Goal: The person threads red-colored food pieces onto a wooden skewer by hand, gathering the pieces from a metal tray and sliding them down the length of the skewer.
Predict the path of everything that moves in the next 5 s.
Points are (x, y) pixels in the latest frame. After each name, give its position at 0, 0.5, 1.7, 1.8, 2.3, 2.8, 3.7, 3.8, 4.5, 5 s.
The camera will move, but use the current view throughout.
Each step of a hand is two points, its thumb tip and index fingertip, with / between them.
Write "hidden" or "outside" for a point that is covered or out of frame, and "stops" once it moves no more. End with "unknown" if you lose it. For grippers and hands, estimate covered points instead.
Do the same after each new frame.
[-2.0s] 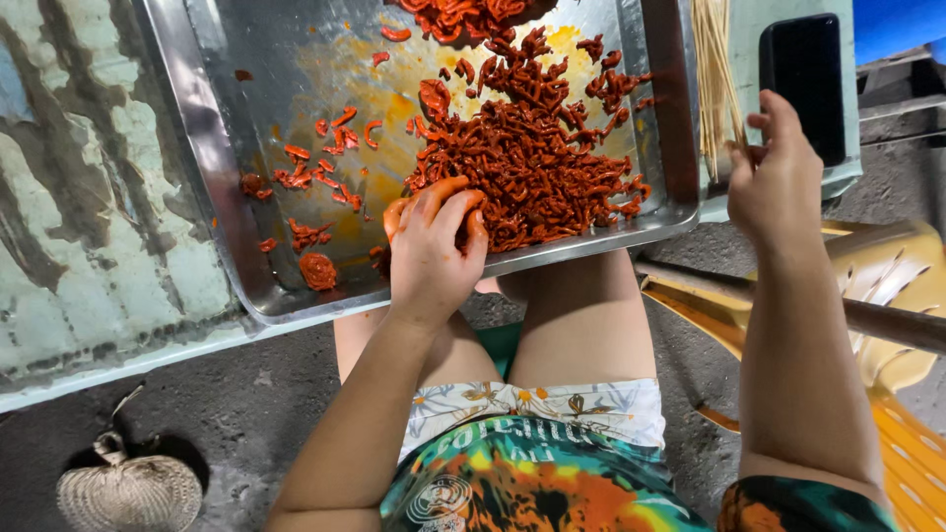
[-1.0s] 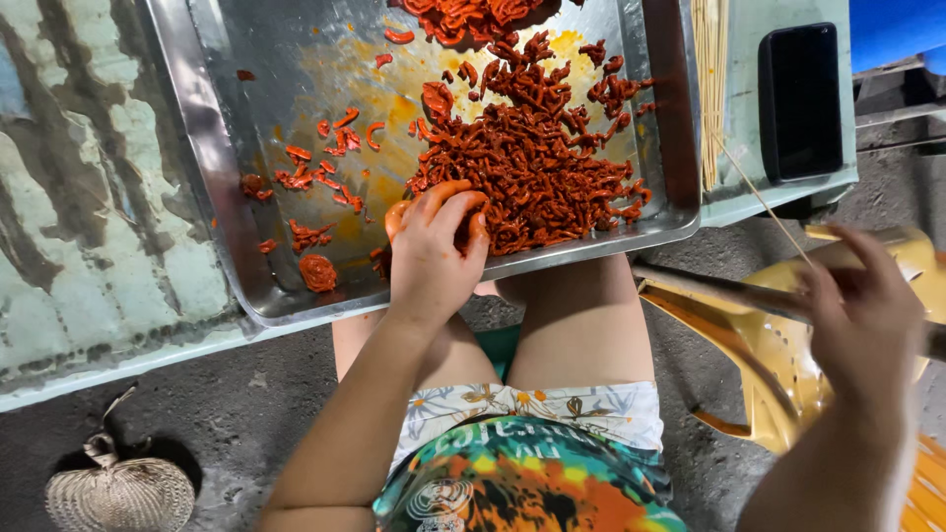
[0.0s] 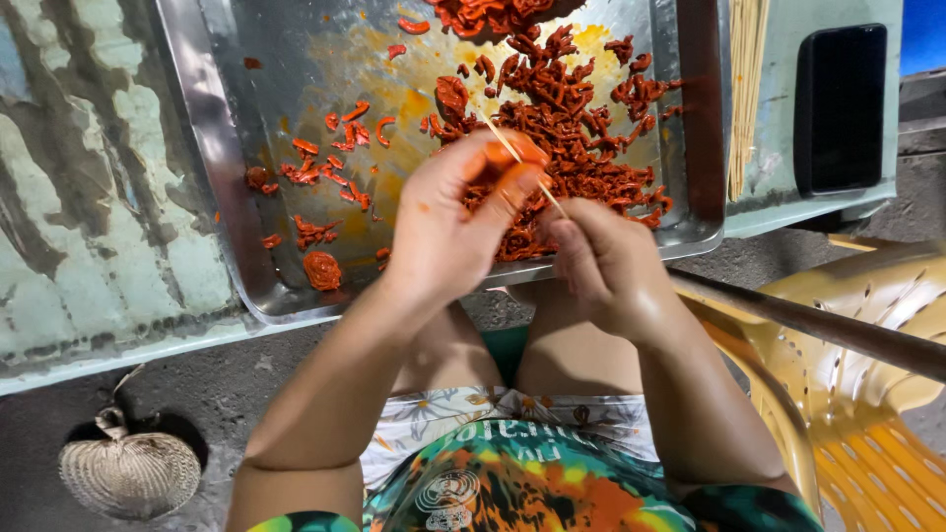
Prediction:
wooden skewer: (525, 167) (628, 73) (687, 48) (688, 49) (686, 53) (665, 52) (641, 52) (639, 56) (538, 99) (508, 138)
handful of red food pieces: hidden hidden hidden hidden (487, 139) (512, 40) (484, 87) hidden hidden hidden
left hand: (532, 173)/(534, 162) (454, 154)/(453, 119) (481, 162)/(485, 137) (495, 179)/(501, 139) (474, 159)/(491, 139) (501, 52)/(535, 11) (476, 145)/(469, 139) (483, 119)/(468, 114) (426, 109)/(428, 90) (436, 108)/(425, 70)
right hand: (559, 217)/(553, 233) (599, 158)/(572, 179) (674, 127)/(670, 99) (674, 128)/(670, 100) (673, 130)/(667, 105) (657, 128)/(649, 105) (639, 128)/(632, 105) (639, 131)/(630, 108) (594, 154)/(580, 128) (587, 175)/(577, 150)

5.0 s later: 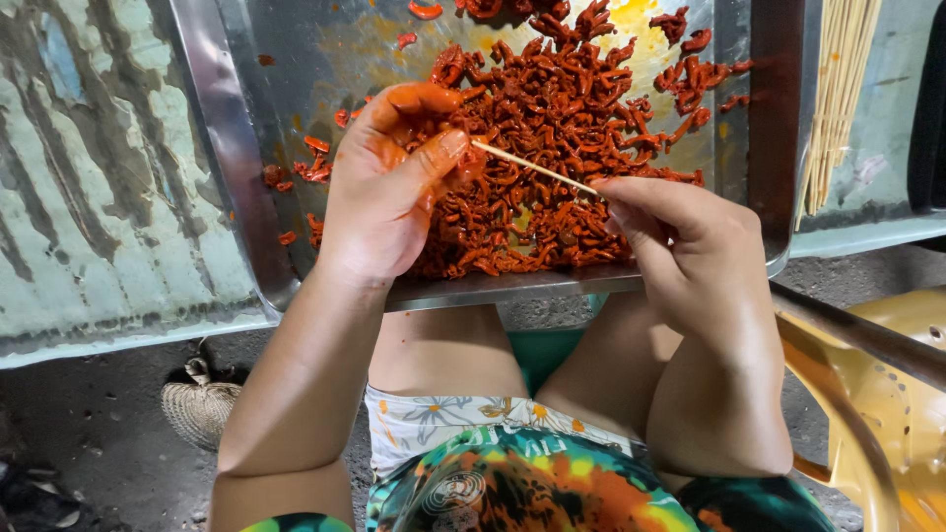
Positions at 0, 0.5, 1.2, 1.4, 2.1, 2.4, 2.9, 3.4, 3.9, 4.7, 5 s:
wooden skewer: (535, 167) (552, 148) (536, 166) (539, 161) (541, 173) (519, 175) (502, 199) (563, 121) (550, 135) (543, 142) (546, 144)
short red food piece: (467, 157) (470, 145) (472, 138) (477, 137) (500, 148) (512, 169) (491, 195) (558, 115) (546, 123) (536, 131) (540, 133)
long curly red food piece: hidden hidden hidden hidden hidden hidden hidden hidden (452, 163) (395, 110) (454, 136)
left hand: (451, 143)/(441, 103) (450, 131)/(437, 98) (440, 129)/(442, 109) (450, 139)/(450, 119) (473, 165)/(472, 138) (500, 183)/(500, 151) (483, 172)/(492, 153) (486, 181)/(483, 163) (466, 168)/(462, 152) (366, 142)/(348, 118) (436, 158)/(414, 99)
right hand: (623, 210)/(611, 183) (633, 197)/(623, 172) (619, 208)/(608, 186) (620, 207)/(610, 182) (611, 208)/(606, 191) (601, 215)/(594, 194) (583, 234)/(567, 214) (632, 180)/(627, 159) (631, 189)/(621, 166) (621, 190)/(613, 168) (619, 185)/(616, 169)

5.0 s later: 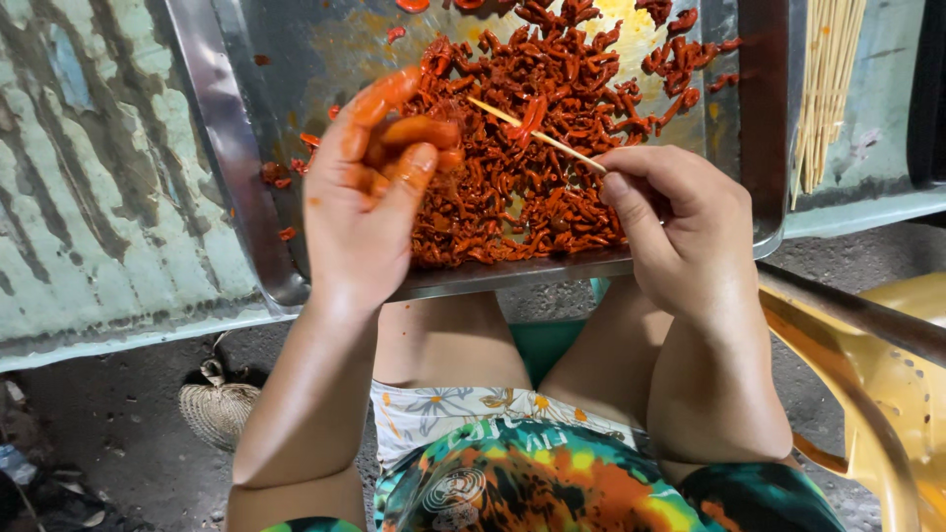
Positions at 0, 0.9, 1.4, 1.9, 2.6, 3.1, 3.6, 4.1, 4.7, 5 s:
wooden skewer: (537, 134) (508, 164) (508, 170) (513, 160) (519, 162) (531, 142) (511, 163) stops
short red food piece: (529, 123) (499, 156) (498, 162) (502, 150) (506, 151) (525, 133) (502, 155) stops
long curly red food piece: (439, 130) (438, 145) (444, 141) (453, 132) (479, 140) (476, 126) (460, 145) stops
left hand: (422, 153)/(396, 94) (419, 148)/(398, 108) (428, 144)/(408, 116) (431, 144)/(422, 123) (467, 162)/(465, 135) (364, 131)/(358, 109) (422, 142)/(394, 98) (434, 151)/(406, 119) (411, 139)/(406, 118) (405, 144)/(394, 112)
right hand: (613, 174)/(609, 157) (591, 199)/(582, 178) (586, 201)/(580, 181) (592, 193)/(586, 173) (597, 199)/(590, 181) (611, 183)/(607, 165) (592, 196)/(588, 179) (599, 203)/(587, 182) (608, 200)/(596, 178) (599, 201)/(591, 181)

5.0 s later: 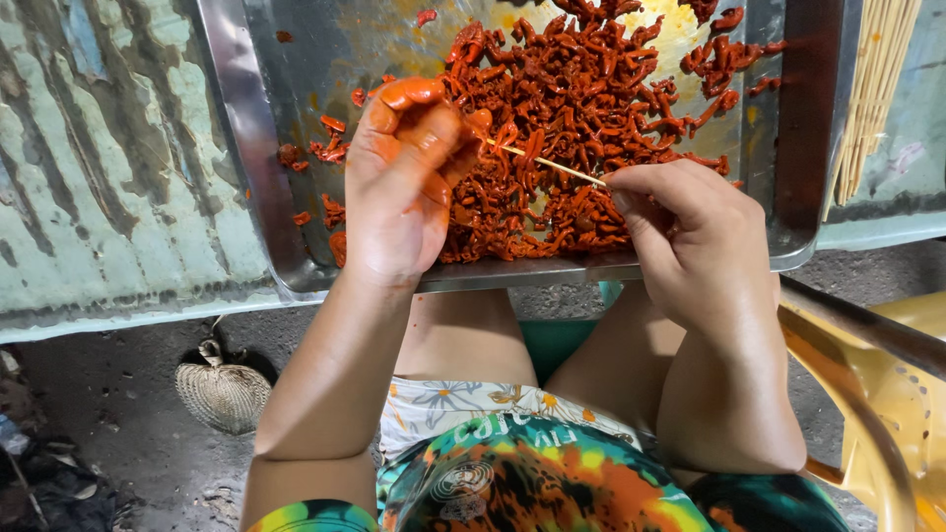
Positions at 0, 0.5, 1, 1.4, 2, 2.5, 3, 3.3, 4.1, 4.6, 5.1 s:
left hand: (433, 132)/(423, 98) (445, 126)/(417, 79) (449, 121)/(427, 76) (454, 132)/(425, 80) (465, 136)/(434, 90) (451, 139)/(439, 116) (467, 152)/(458, 130) (475, 160)/(471, 142) (422, 126)/(393, 71) (429, 131)/(408, 100) (445, 136)/(416, 101)

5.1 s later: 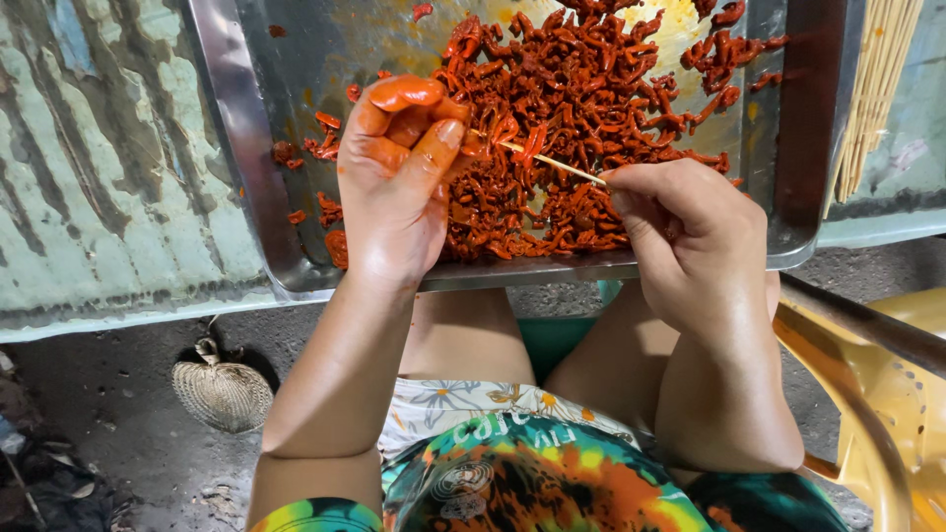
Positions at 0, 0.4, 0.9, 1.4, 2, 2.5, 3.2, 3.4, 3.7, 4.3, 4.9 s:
wooden skewer: (540, 157) (546, 158) (547, 157) (551, 159) (551, 155) (548, 150) (542, 137) (523, 137) (549, 115) (588, 97) (534, 149)
short red food piece: (532, 146) (536, 146) (537, 145) (542, 147) (541, 144) (560, 149) (582, 158) (569, 162) (589, 138) (634, 130) (578, 165)
long curly red food piece: (492, 133) (497, 131) (503, 131) (508, 132) (513, 129) (545, 142) (569, 150) (555, 152) (576, 133) (621, 123) (565, 162)
small red food piece: hidden hidden hidden hidden hidden hidden hidden hidden hidden (480, 138) (453, 126)
left hand: (447, 132)/(419, 97) (459, 136)/(427, 110) (476, 137)/(454, 103) (474, 134)/(455, 116) (497, 137)/(477, 113) (547, 155)/(540, 136) (569, 162)/(551, 95) (557, 159)/(536, 85) (558, 183)/(546, 100) (512, 148)/(504, 129) (484, 139)/(454, 115)
right hand: (631, 203)/(620, 180) (625, 198)/(625, 180) (627, 200)/(624, 181) (631, 199)/(627, 180) (635, 200)/(628, 179) (626, 199)/(621, 181) (610, 185)/(613, 170) (596, 185)/(593, 170) (616, 171)/(615, 159) (652, 168)/(646, 154) (628, 206)/(611, 174)

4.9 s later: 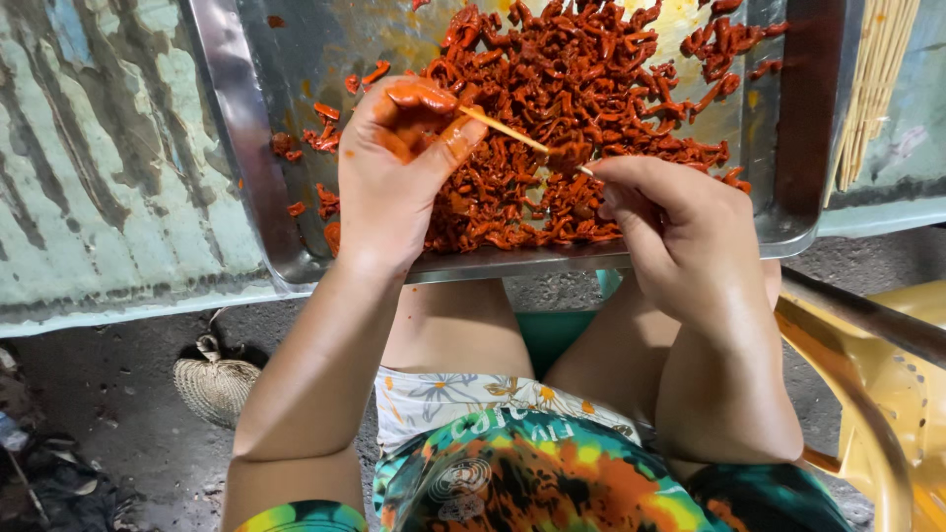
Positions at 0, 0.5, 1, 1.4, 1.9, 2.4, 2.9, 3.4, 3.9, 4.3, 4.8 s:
wooden skewer: (526, 140) (530, 143) (530, 143) (527, 140) (489, 115) (541, 95) (541, 95) (550, 90) (669, 55) (694, 36) (688, 30)
short red food piece: (572, 157) (577, 157) (574, 157) (568, 157) (539, 138) (580, 119) (581, 117) (590, 115) (687, 71) (713, 64) (708, 62)
long curly red food piece: (559, 154) (563, 155) (563, 154) (558, 150) (526, 129) (571, 112) (572, 110) (582, 106) (681, 63) (707, 54) (702, 52)
small red food piece: (442, 118) (465, 113) (502, 120) (546, 142) (513, 120) (564, 103) (565, 102) (575, 98) (675, 54) (701, 44) (697, 41)
handful of red food pieces: hidden hidden hidden hidden hidden hidden hidden hidden (540, 105) (571, 153) (532, 130)
left hand: (474, 131)/(444, 106) (434, 113)/(440, 89) (481, 140)/(481, 111) (527, 143)/(535, 106) (530, 137)/(495, 60) (429, 155)/(428, 133) (406, 129)/(400, 117) (467, 157)/(454, 114) (577, 164)/(562, 29) (566, 190)/(580, 124) (477, 169)/(541, 116)
right hand: (624, 199)/(605, 166) (628, 204)/(610, 168) (624, 200)/(603, 167) (618, 196)/(602, 167) (568, 169)/(566, 153) (610, 153)/(610, 141) (610, 152)/(607, 139) (618, 148)/(615, 136) (705, 121)/(700, 122) (725, 112)/(719, 114) (719, 111)/(712, 116)

